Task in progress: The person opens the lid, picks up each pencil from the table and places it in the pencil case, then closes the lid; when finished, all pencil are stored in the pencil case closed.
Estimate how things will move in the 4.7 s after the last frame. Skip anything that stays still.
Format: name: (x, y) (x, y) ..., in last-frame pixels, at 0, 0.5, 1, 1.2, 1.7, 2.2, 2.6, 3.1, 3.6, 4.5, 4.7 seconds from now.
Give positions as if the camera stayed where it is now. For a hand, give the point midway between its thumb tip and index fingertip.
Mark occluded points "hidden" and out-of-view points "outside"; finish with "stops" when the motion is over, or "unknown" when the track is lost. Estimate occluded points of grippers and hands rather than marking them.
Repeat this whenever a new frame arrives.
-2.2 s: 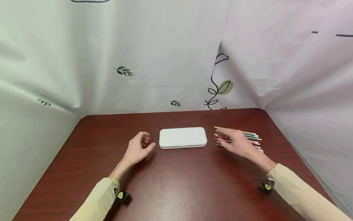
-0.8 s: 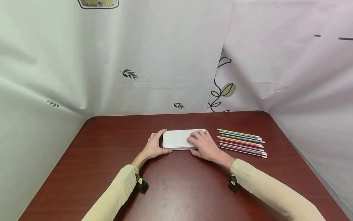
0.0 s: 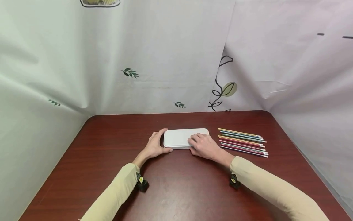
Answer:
white hinged pencil case: (187, 139) (187, 139) (187, 139) (187, 139) (187, 139) (187, 136) (186, 134) (186, 132) stops
right hand: (188, 145) (188, 145) (188, 142) (191, 140) (199, 133) (202, 124) (203, 118) (205, 114) (204, 111) stops

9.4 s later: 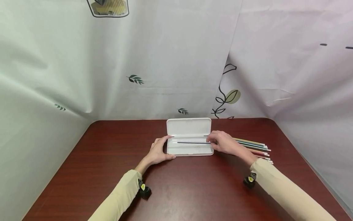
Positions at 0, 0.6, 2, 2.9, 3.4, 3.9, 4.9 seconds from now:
dark blue striped pencil: (198, 143) (190, 143) (188, 146) stops
right hand: (209, 144) (201, 144) (215, 141) (262, 162) (262, 163) stops

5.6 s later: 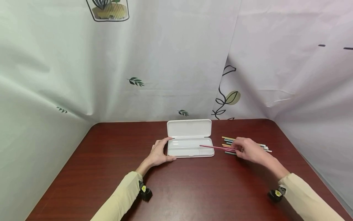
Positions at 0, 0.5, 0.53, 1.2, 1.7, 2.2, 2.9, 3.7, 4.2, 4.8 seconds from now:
pink-red striped pencil: (222, 149) (206, 145) (205, 145) (193, 143) (190, 144) (189, 145) (189, 144) stops
right hand: (234, 152) (219, 146) (218, 146) (205, 144) (201, 144) (200, 145) (200, 145) (234, 149) (256, 160) (262, 162)

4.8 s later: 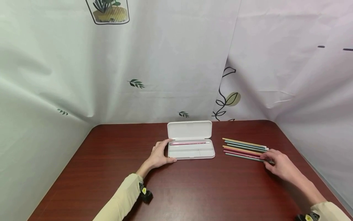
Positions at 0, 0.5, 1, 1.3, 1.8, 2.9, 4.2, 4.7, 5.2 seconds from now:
teal striped pencil: (250, 158) (250, 158) (250, 160) (250, 160) (248, 157) (216, 147) (196, 146) (192, 147) (191, 148)
right hand: (263, 163) (263, 164) (264, 166) (264, 167) (262, 164) (229, 151) (209, 146) (205, 147) (203, 147)

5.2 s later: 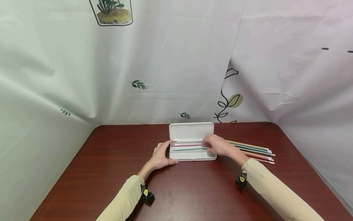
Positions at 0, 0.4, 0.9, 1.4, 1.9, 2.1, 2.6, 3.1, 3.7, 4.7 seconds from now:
red striped pencil: (250, 157) (250, 157) (250, 157) (250, 157) (249, 158) (249, 158) (250, 158) (249, 159) (248, 159) (214, 146)
right hand: (204, 149) (204, 149) (224, 146) (258, 160) (263, 163) (263, 164) (263, 165) (264, 167) (263, 166) (228, 150)

